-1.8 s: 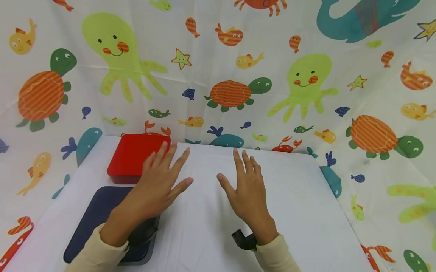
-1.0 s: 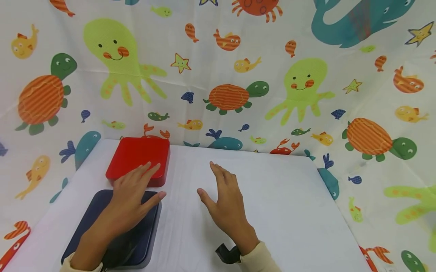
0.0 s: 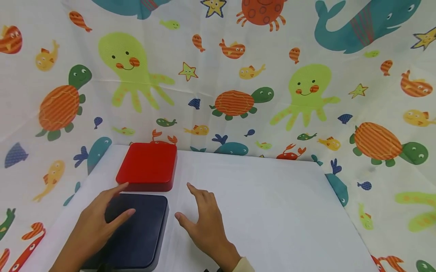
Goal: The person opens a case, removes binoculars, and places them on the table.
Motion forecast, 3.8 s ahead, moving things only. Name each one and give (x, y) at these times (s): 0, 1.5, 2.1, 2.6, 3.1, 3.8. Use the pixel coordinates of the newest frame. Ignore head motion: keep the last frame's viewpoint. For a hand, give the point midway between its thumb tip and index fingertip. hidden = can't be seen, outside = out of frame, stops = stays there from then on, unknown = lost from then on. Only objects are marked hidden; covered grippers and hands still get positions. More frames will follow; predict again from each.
dark blue square lid: (124, 230) (123, 229) (123, 228) (122, 229) (120, 228) (133, 227)
left hand: (127, 199) (93, 218) (94, 218) (93, 219) (88, 218) (105, 217)
right hand: (176, 199) (153, 220) (154, 220) (154, 221) (153, 220) (168, 218)

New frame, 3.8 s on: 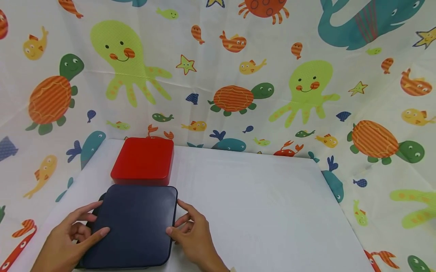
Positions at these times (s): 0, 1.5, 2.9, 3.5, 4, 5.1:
dark blue square lid: (130, 225) (185, 217) (218, 221) (215, 226) stops
left hand: (100, 215) (156, 208) (191, 212) (189, 218) (188, 220) (191, 222)
right hand: (166, 216) (213, 213) (243, 219) (239, 223) (237, 224) (237, 219)

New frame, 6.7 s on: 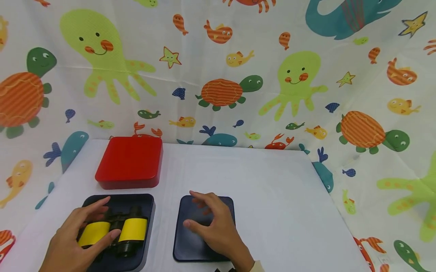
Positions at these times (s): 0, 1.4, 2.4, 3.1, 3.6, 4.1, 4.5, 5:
yellow and black binoculars: (114, 231) (113, 232) (112, 233) (112, 230) (112, 230) (110, 227) (107, 226) (121, 226)
left hand: (112, 215) (100, 225) (93, 239) (83, 244) (83, 243) (79, 239) (73, 239) (89, 235)
right hand: (182, 208) (123, 229) (120, 232) (123, 227) (123, 227) (122, 224) (120, 222) (137, 222)

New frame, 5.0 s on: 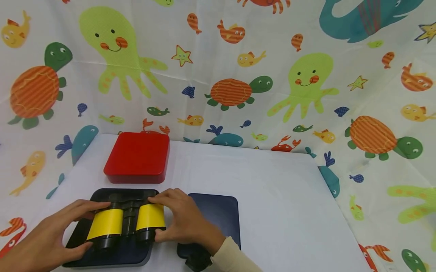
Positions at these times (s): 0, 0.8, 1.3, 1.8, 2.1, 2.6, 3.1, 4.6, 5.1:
yellow and black binoculars: (129, 220) (169, 223) (192, 222) (213, 224) (222, 225) (238, 225) (250, 226) (270, 224) (273, 224)
left hand: (98, 227) (143, 227) (169, 226) (191, 227) (201, 227) (218, 226) (231, 227) (253, 225) (257, 224)
right hand: (145, 217) (185, 222) (208, 223) (228, 225) (238, 226) (253, 230) (265, 231) (285, 232) (289, 231)

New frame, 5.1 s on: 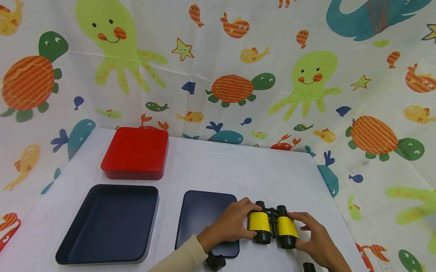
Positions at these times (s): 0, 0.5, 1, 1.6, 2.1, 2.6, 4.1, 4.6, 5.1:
left hand: (256, 223) (255, 222) (241, 212) (215, 203) (183, 186) (155, 171) (115, 151) (110, 152) (110, 153)
right hand: (287, 230) (286, 221) (262, 203) (231, 191) (207, 177) (192, 169) (161, 153) (157, 154) (155, 159)

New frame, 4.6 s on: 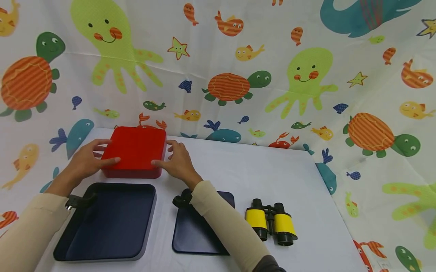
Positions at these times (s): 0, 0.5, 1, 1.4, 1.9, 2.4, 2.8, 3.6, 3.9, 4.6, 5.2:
red square lid: (134, 147) (134, 147) (135, 144) (148, 142) (172, 147) (189, 153) (196, 155) (203, 161) stops
left hand: (108, 150) (108, 151) (109, 150) (123, 149) (147, 151) (166, 156) (173, 159) (183, 166) (184, 166) (183, 167) (178, 161)
right hand: (154, 152) (153, 157) (155, 153) (170, 153) (191, 157) (206, 163) (212, 164) (219, 168) (218, 168) (218, 167) (212, 158)

